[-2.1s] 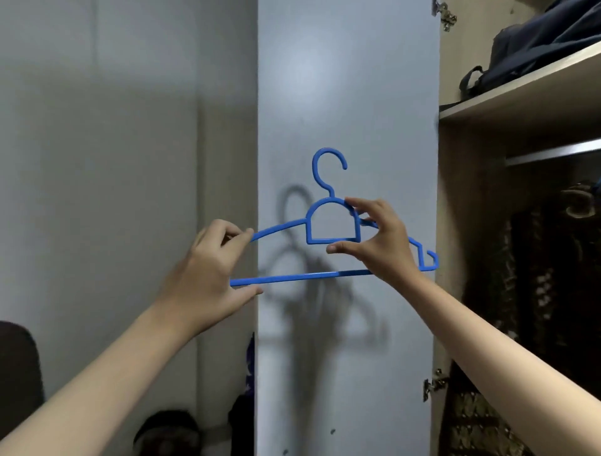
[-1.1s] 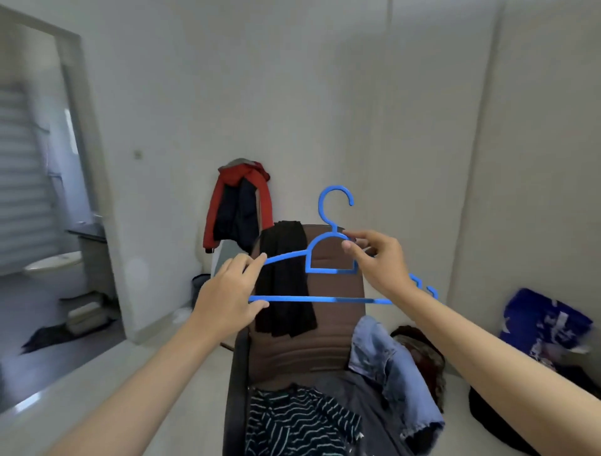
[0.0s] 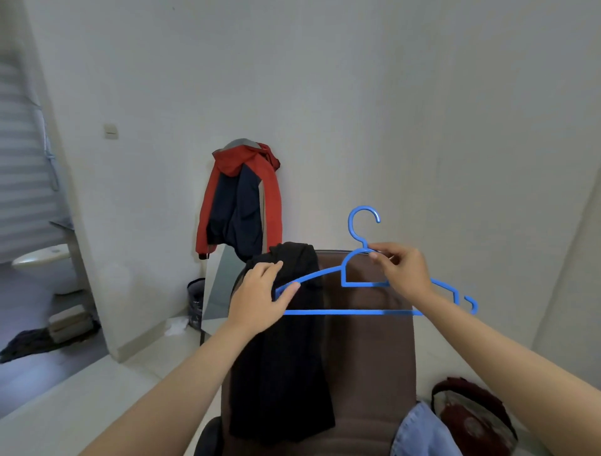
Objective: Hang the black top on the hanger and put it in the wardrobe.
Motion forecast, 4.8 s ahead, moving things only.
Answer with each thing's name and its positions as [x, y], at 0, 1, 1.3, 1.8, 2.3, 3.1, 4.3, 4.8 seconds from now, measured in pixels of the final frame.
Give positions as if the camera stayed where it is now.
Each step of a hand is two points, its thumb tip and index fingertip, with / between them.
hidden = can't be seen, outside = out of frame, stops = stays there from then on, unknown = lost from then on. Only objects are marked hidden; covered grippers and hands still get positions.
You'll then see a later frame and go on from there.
blue plastic hanger: [366, 284] [384, 272] [382, 272] [378, 274] [380, 274] [371, 271] [421, 273] [420, 263]
black long-sleeved top: [280, 348] [278, 346] [279, 338] [279, 333] [280, 339] [285, 347] [283, 382] [285, 375]
left hand: [298, 282]/[280, 260] [268, 331]/[272, 318] [282, 279]/[268, 263] [279, 300]/[277, 283] [269, 278]/[246, 258] [255, 268]/[253, 261] [286, 220]/[280, 229] [287, 208]/[283, 221]
right hand: [371, 252]/[367, 245] [389, 244]/[387, 240] [387, 245]/[385, 240] [384, 248]/[382, 242] [387, 249]/[384, 243] [384, 244]/[382, 239] [452, 244]/[450, 234] [452, 232]/[450, 221]

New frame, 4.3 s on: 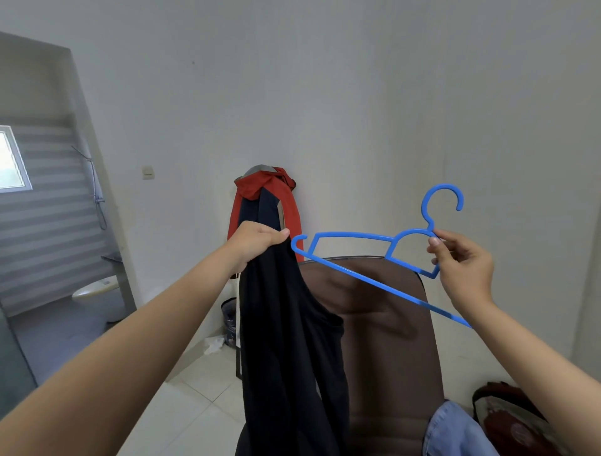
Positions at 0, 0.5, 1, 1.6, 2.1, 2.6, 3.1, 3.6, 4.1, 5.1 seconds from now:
blue plastic hanger: [411, 266] [408, 257] [408, 256] [414, 254] [404, 257] [371, 269] [353, 275] [354, 261] [349, 251] [297, 215]
black long-sleeved top: [291, 353] [292, 344] [293, 349] [290, 350] [292, 351] [304, 347] [292, 354] [296, 349] [291, 342] [249, 347]
left hand: [291, 231]/[288, 239] [291, 222]/[289, 233] [293, 227]/[294, 238] [292, 227]/[290, 239] [294, 225]/[294, 239] [315, 220]/[310, 238] [316, 251]/[329, 242] [324, 303]/[323, 235] [317, 279]/[312, 220] [270, 251]/[266, 198]
right hand: [434, 238]/[432, 230] [432, 227]/[428, 219] [431, 226]/[428, 217] [437, 226]/[434, 218] [427, 227]/[425, 219] [390, 238]/[386, 231] [365, 238]/[362, 232] [364, 224]/[363, 221] [360, 210]/[358, 207] [313, 346]/[319, 334]

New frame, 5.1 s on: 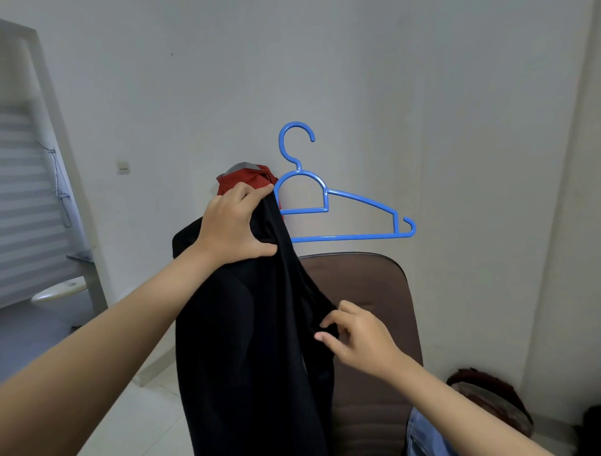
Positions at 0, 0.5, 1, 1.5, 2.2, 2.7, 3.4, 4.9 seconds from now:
blue plastic hanger: [301, 211] [281, 201] [272, 224] [285, 237] [325, 247] [356, 232] [357, 229] hidden
black long-sleeved top: [255, 338] [241, 338] [267, 344] [285, 347] [323, 353] [337, 344] [352, 351] hidden
left hand: [276, 245]/[270, 194] [258, 238]/[250, 182] [245, 257]/[236, 203] [253, 263]/[250, 205] [294, 283]/[289, 225] [295, 246]/[278, 217] [283, 220]/[280, 227] unknown
right hand: [317, 335]/[320, 324] [321, 306]/[333, 315] [394, 257]/[396, 263] [414, 238]/[419, 242] [351, 224]/[353, 208] [383, 210]/[387, 221] [420, 203]/[415, 203] unknown

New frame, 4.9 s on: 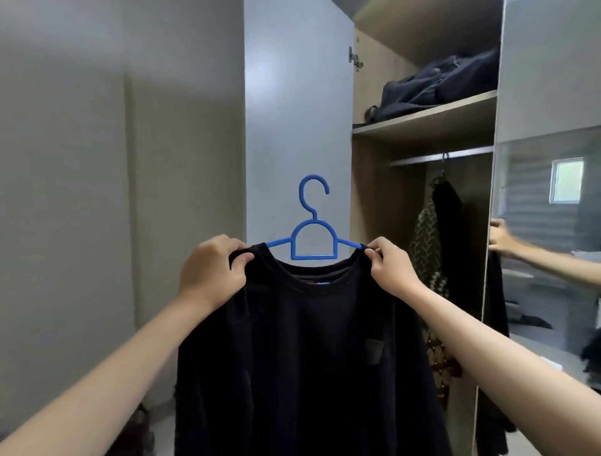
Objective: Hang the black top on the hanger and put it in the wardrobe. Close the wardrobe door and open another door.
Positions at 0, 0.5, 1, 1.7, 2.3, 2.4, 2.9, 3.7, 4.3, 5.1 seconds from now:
blue plastic hanger: [314, 257] [342, 218] [362, 203] [387, 189] [399, 184] [401, 183] [408, 191] stops
black long-sleeved top: [308, 362] [328, 292] [348, 266] [376, 243] [388, 233] [390, 231] [399, 235] [382, 253] stops
white wardrobe door: [297, 207] [297, 207] [297, 207] [297, 207] [297, 207] [297, 207] [297, 207] [297, 207] [297, 207] [292, 247]
left hand: [248, 253]/[248, 249] [300, 204]/[302, 202] [337, 206]/[338, 193] [369, 206]/[368, 176] [383, 196]/[384, 168] [384, 195]/[386, 167] [390, 202]/[393, 177] [376, 214]/[366, 189] [295, 274]/[274, 248] [260, 323]/[247, 295]
right hand: [368, 250]/[367, 252] [379, 219]/[376, 222] [392, 200]/[388, 200] [414, 187]/[411, 186] [422, 186]/[421, 185] [423, 185]/[422, 185] [430, 195]/[429, 195] [390, 193]/[399, 186] [308, 232]/[312, 211] [240, 261]/[236, 231]

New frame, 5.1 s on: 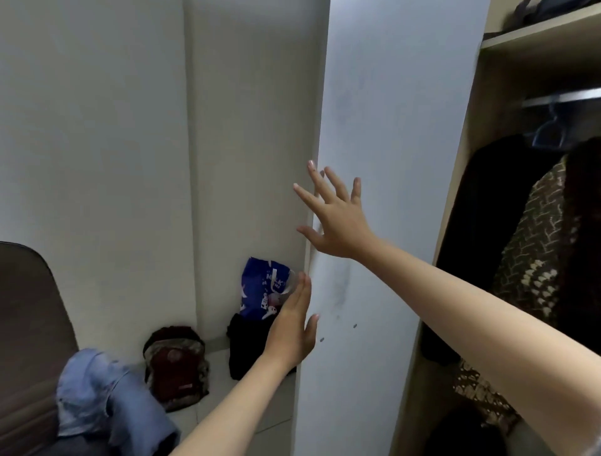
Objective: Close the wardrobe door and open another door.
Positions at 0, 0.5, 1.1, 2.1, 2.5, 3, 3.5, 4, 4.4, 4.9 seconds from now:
white wardrobe door: [380, 216] [378, 235] [422, 245] [533, 238] [537, 245] [537, 234] outside stops
left hand: [318, 308]/[304, 271] [302, 316]/[308, 280] [389, 362]/[392, 317] outside outside outside outside unknown
right hand: [299, 226]/[297, 185] [311, 224]/[316, 199] [401, 249]/[414, 190] outside outside outside outside unknown

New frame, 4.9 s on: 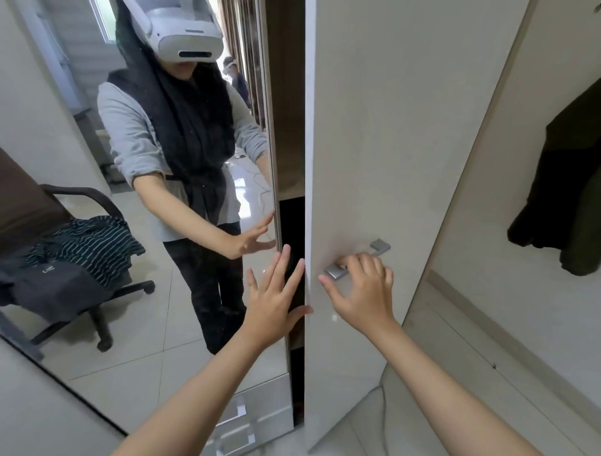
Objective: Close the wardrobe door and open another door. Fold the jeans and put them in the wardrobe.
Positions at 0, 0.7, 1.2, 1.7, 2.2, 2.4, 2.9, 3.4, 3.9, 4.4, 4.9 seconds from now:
white wardrobe door: [390, 188] [398, 162] [481, 175] outside outside outside outside outside hidden hidden hidden
left hand: [312, 311]/[300, 254] [314, 331]/[310, 268] [392, 354]/[399, 286] outside outside outside outside [530, 337]/[499, 277] unknown
right hand: [323, 273]/[339, 269] [313, 198]/[312, 147] [431, 247]/[445, 186] outside outside outside outside [555, 276]/[576, 206] unknown

